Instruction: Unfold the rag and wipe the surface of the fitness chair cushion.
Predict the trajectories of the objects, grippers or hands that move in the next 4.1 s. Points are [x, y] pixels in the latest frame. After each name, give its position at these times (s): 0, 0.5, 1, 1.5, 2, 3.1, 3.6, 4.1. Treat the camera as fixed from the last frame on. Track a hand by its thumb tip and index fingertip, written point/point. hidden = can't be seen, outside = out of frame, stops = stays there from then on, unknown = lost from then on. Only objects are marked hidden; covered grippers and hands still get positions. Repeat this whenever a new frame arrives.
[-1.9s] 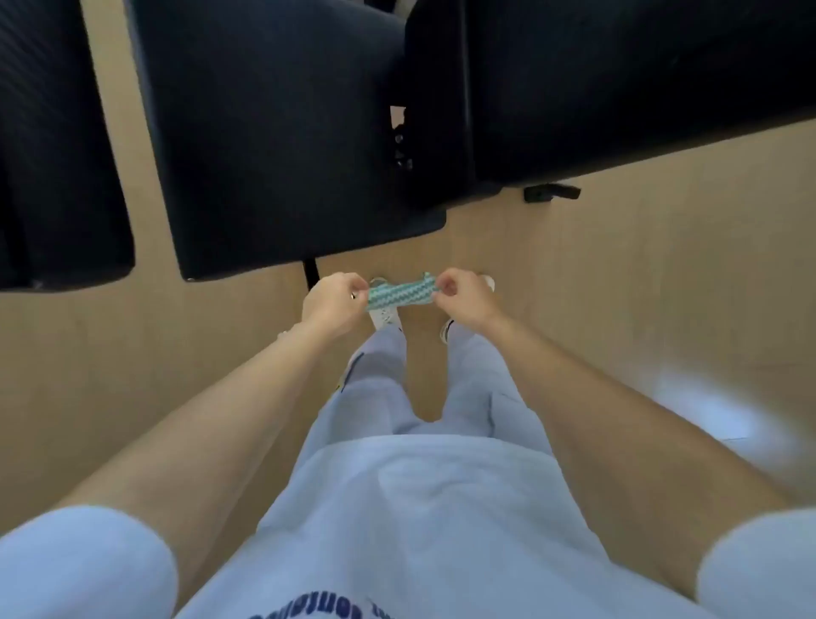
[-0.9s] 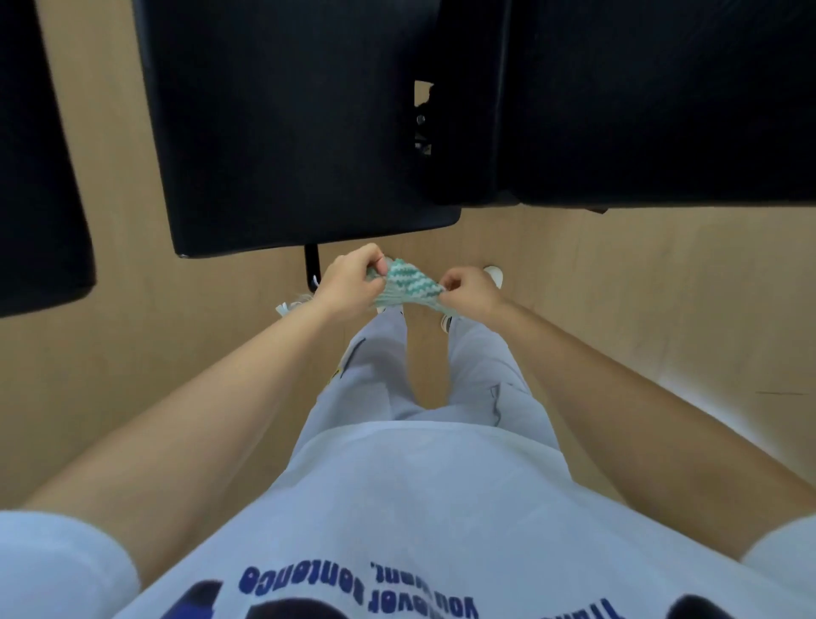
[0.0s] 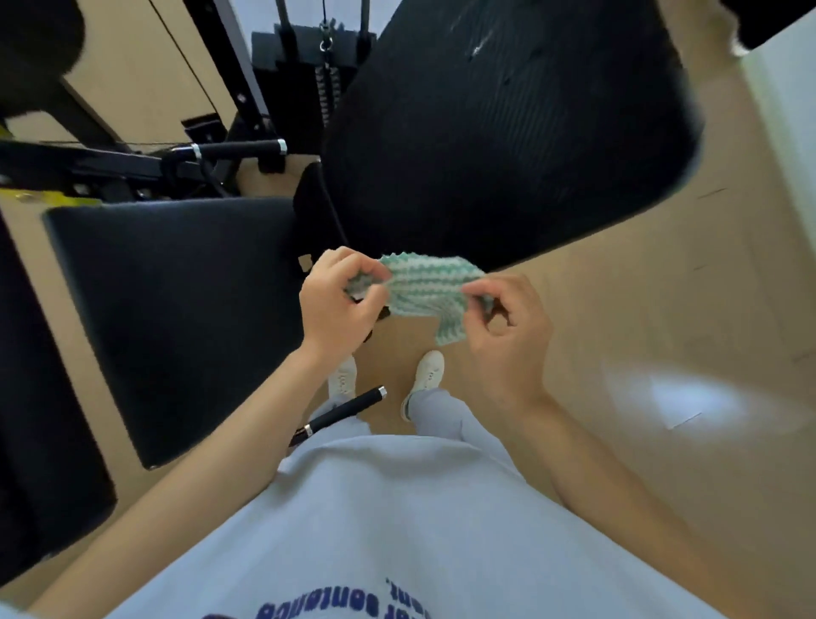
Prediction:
green and white zigzag rag: [428, 286] [557, 144] [547, 125] [413, 224] [367, 248] [556, 82] [479, 2] outside
left hand: [375, 282]/[385, 281] [516, 168]/[510, 114] [534, 202]/[519, 139] [425, 272]/[401, 234] [391, 290]/[364, 258] [624, 150]/[658, 62] [522, 2]/outside outside
right hand: [474, 300]/[467, 293] [650, 147]/[657, 94] [557, 177]/[594, 112] [432, 273]/[413, 213] [386, 293]/[360, 245] [682, 77]/[696, 69] outside outside

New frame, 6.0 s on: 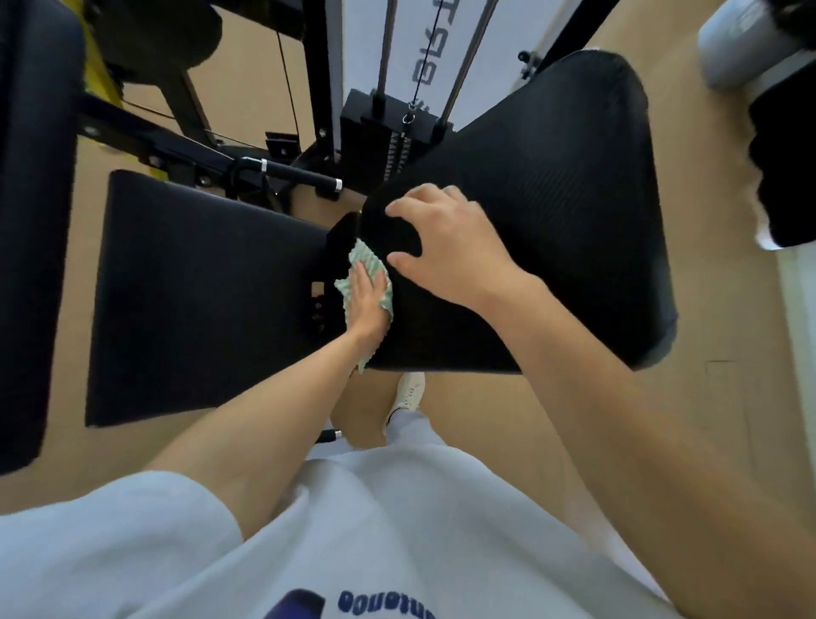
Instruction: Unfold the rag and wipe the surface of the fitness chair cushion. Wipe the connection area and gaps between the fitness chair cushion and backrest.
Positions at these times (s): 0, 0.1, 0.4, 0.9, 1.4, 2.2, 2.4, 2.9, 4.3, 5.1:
green and white zigzag rag: [366, 287] [366, 307] [369, 340] [361, 281] [354, 297] [336, 320] [335, 307] [331, 245] [333, 242] [342, 238]
left hand: [372, 306]/[361, 278] [378, 303]/[370, 293] [352, 326]/[350, 307] [362, 302]/[348, 281] [342, 353]/[335, 338] [342, 369]/[333, 365] [338, 363]/[331, 365] [337, 361]/[330, 366] [338, 345]/[344, 349] [337, 346]/[343, 351]
right hand: [392, 254]/[389, 204] [373, 281]/[364, 256] [358, 325]/[364, 311] [348, 264]/[331, 261] [356, 331]/[341, 303] [338, 364]/[325, 348] [337, 346]/[321, 328] [320, 288]/[324, 261] [320, 262]/[338, 238] [309, 251]/[326, 238]

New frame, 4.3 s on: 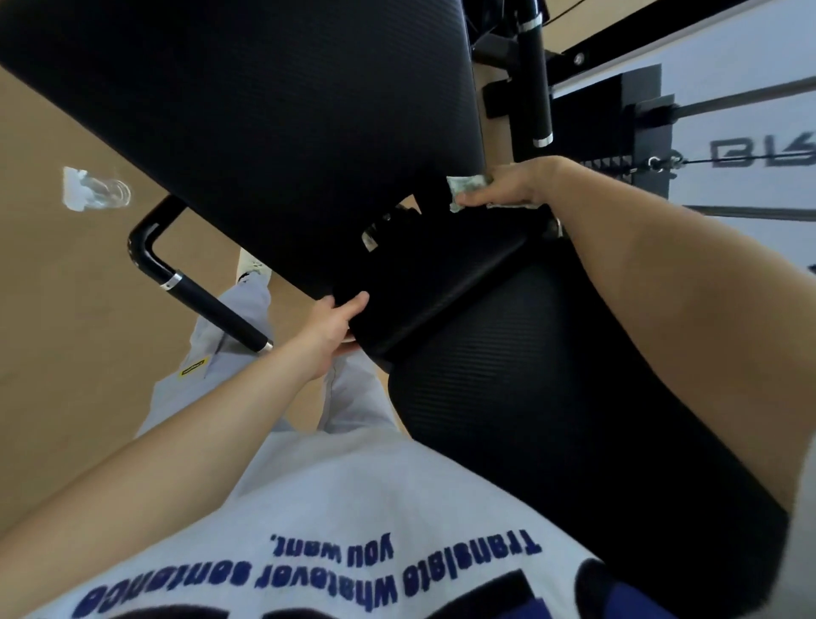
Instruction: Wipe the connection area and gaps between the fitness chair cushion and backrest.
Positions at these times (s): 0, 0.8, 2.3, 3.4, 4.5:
green and white zigzag rag: [478, 191] [492, 203] [362, 256] [426, 195] [405, 230]
left hand: [367, 295]/[363, 296] [364, 293]/[359, 295] [349, 313]/[351, 298] [334, 259]/[334, 240] [412, 215]/[417, 224]
right hand: [449, 202]/[478, 187] [453, 176]/[474, 176] [322, 250]/[352, 243] [422, 212]/[428, 205] [462, 205]/[469, 179]

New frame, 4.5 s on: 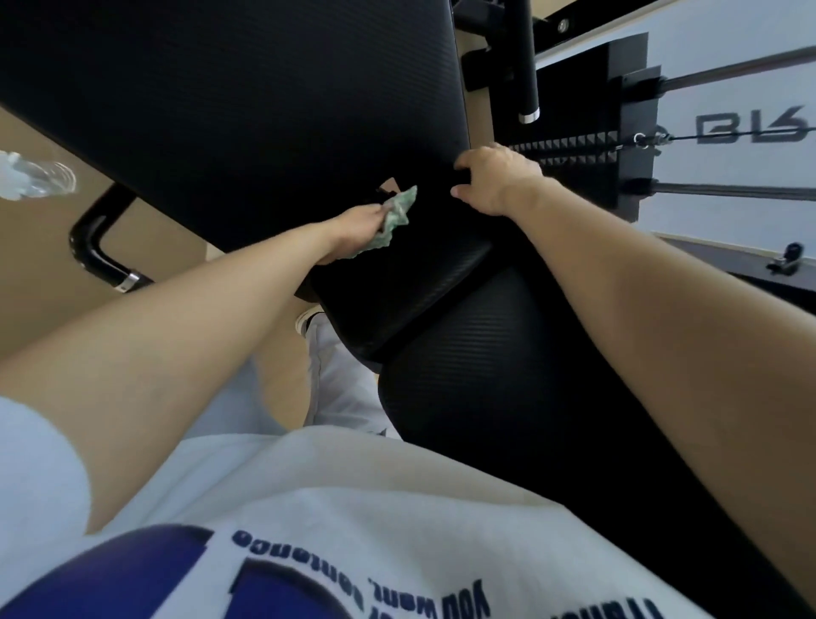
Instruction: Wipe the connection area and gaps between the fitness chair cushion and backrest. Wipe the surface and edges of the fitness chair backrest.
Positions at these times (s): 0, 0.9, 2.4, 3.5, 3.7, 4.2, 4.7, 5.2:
green and white zigzag rag: [390, 217] [364, 338] [540, 221] [388, 327] [385, 351] [341, 511] [334, 430] [332, 440]
left hand: [397, 201]/[403, 211] [375, 357]/[395, 351] [555, 201]/[560, 222] [391, 343]/[401, 351] [393, 375]/[394, 374] [396, 552]/[375, 512] [323, 382]/[322, 398] [357, 410]/[322, 430]
right hand: [451, 189]/[457, 161] [405, 268]/[424, 216] [587, 219]/[602, 233] [438, 412]/[432, 390] [358, 485]/[358, 470] [385, 505]/[364, 462] [363, 455]/[359, 465] [333, 445]/[305, 404]

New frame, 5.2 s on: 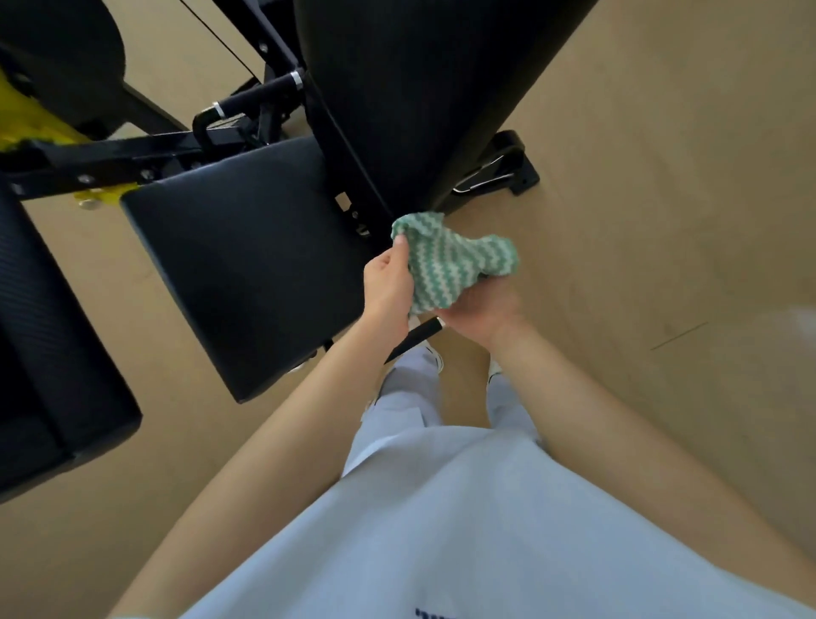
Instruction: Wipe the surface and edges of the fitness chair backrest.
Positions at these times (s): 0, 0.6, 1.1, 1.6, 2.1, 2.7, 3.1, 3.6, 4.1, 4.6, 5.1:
green and white zigzag rag: [446, 260] [428, 221] [465, 123] outside outside outside outside outside outside [336, 14] outside
left hand: [404, 238]/[422, 265] [380, 216]/[377, 203] [404, 151]/[389, 150] outside outside outside outside outside outside outside/[344, 20] outside
right hand: [448, 260]/[424, 276] [438, 210]/[429, 210] [529, 70]/[492, 50] [556, 13]/outside outside unknown

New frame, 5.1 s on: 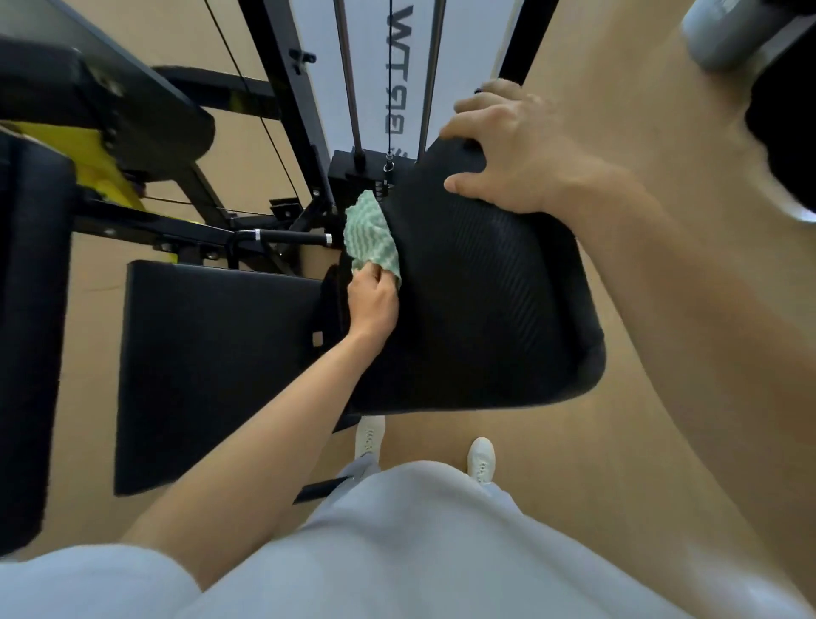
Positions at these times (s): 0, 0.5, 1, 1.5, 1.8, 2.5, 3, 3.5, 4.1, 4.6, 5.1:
green and white zigzag rag: [371, 237] [460, 349] [613, 466] [585, 399] [558, 306] [488, 354] [440, 389] [446, 325] [415, 374] [368, 406] [370, 376]
left hand: [385, 270]/[396, 280] [463, 383]/[501, 384] [621, 470]/[646, 449] [586, 339]/[571, 298] [556, 322]/[519, 266] [541, 325]/[485, 261] [487, 398]/[445, 351] [397, 409]/[401, 404] [362, 411]/[366, 395] [353, 405]/[355, 398] [356, 403]/[359, 397]
right hand: [443, 179]/[440, 130] [557, 273]/[540, 237] [707, 515]/[599, 382] [616, 390]/[600, 385] [583, 362]/[550, 307] [482, 369]/[464, 362] [430, 405]/[423, 441] [459, 357]/[407, 344] [417, 382]/[400, 379] [373, 407]/[358, 410] [373, 372]/[357, 375]

